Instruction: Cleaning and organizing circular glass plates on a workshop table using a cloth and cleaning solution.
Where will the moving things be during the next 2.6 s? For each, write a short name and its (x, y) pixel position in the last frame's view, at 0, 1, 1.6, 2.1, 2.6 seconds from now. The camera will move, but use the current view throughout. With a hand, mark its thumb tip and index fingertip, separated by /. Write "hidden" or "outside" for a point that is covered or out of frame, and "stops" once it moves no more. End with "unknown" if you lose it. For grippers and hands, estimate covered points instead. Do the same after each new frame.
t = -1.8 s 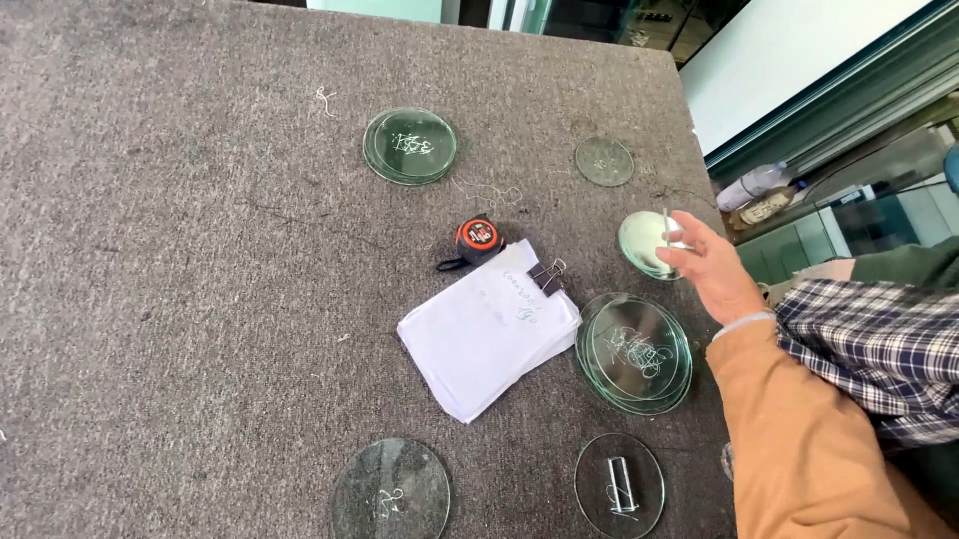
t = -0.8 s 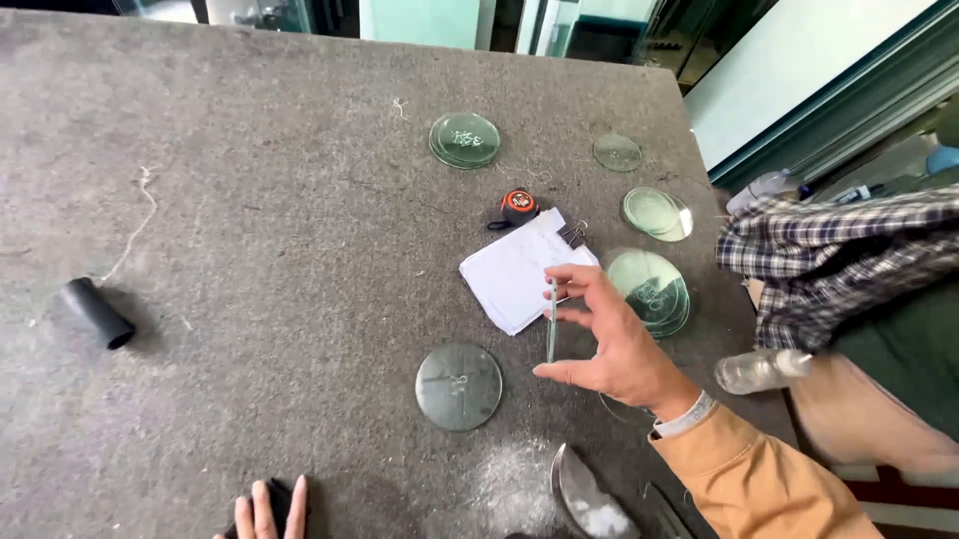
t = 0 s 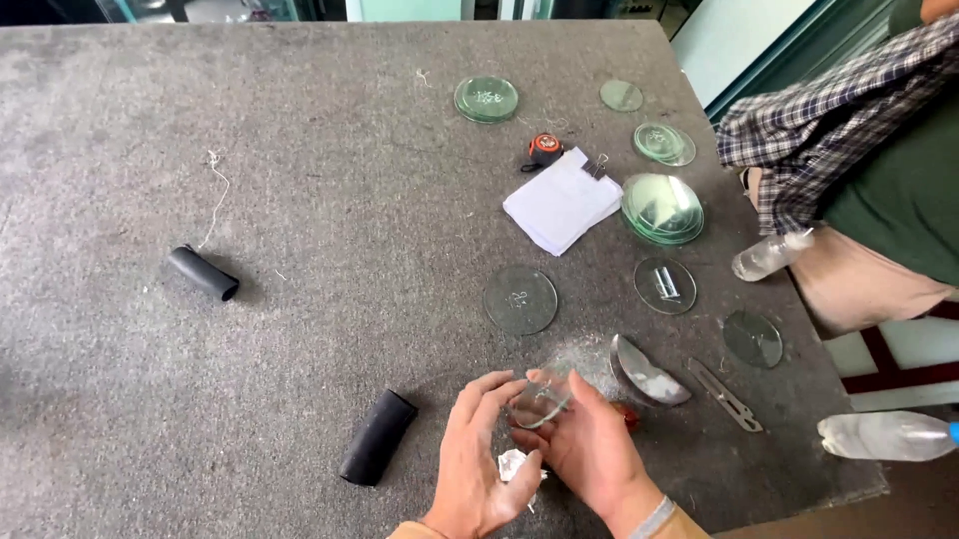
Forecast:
small round glass plate marked 95: (539, 398) (474, 293) (455, 293) (456, 284) (503, 278)
larger round glass plate with white marking: (520, 299) (524, 306) (511, 310) (526, 319) (581, 295)
left hand: (534, 457)/(525, 390) (476, 306)/(477, 304) (451, 303)/(452, 305) (455, 291)/(453, 296) (498, 291)/(495, 289)
right hand: (571, 379)/(533, 379) (529, 313)/(566, 301) (515, 319)/(546, 293) (557, 309)/(562, 307) (610, 309)/(613, 310)

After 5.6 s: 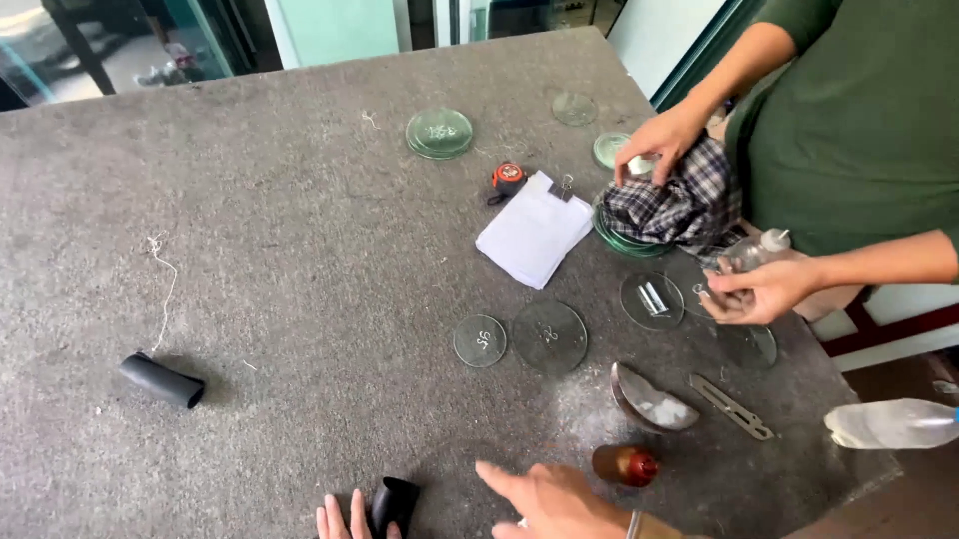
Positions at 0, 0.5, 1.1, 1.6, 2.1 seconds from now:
right hand: (499, 534)/(479, 463) outside/(549, 495) outside/(574, 491) (461, 377)/(484, 348) (476, 349)/(514, 320)

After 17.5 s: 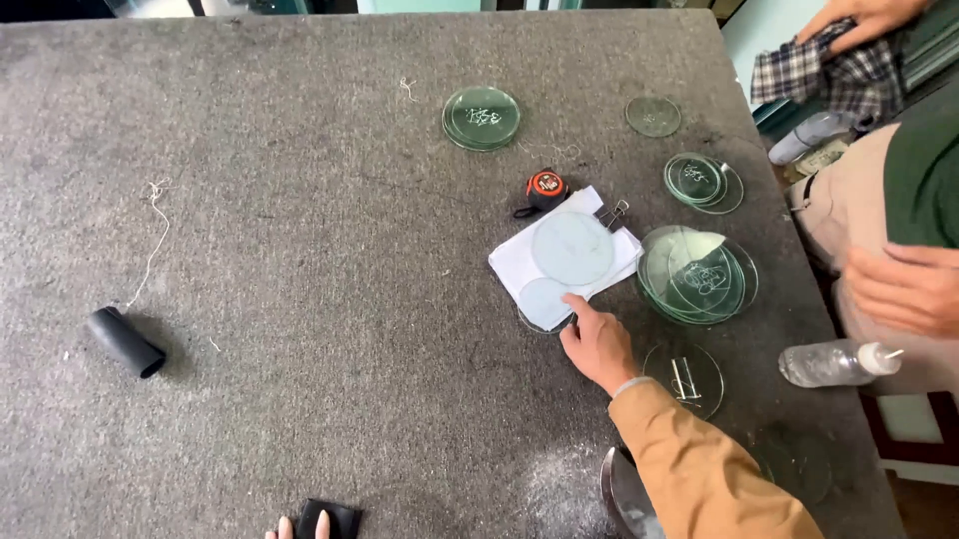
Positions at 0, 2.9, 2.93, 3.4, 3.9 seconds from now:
right hand: (570, 328)/(566, 300) (558, 426)/(566, 358) (559, 410)/(568, 345) (546, 357)/(558, 310) (674, 520)/(668, 521)

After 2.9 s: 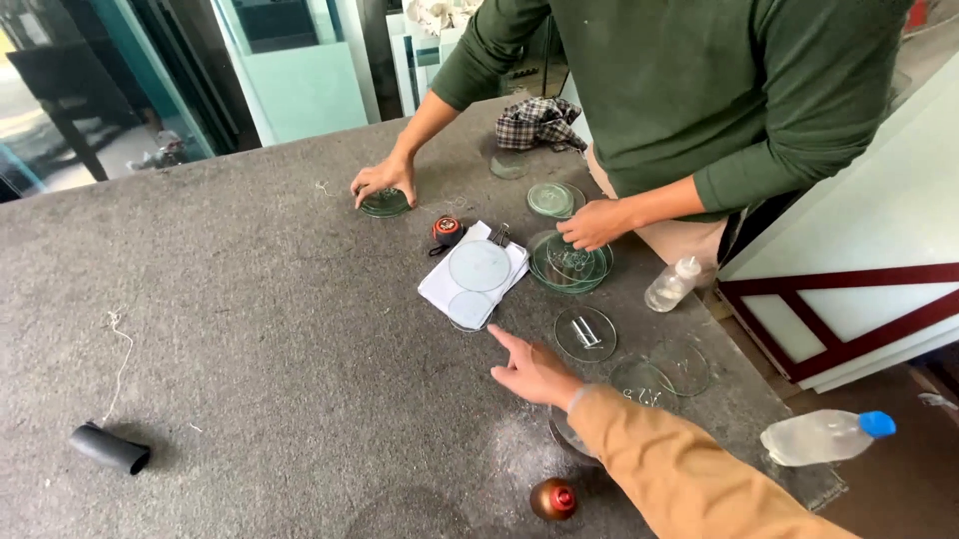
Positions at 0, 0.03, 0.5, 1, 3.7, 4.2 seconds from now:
right hand: (498, 374)/(491, 329) (497, 367)/(493, 323) (488, 351)/(488, 315) (598, 412)/(597, 418) unknown

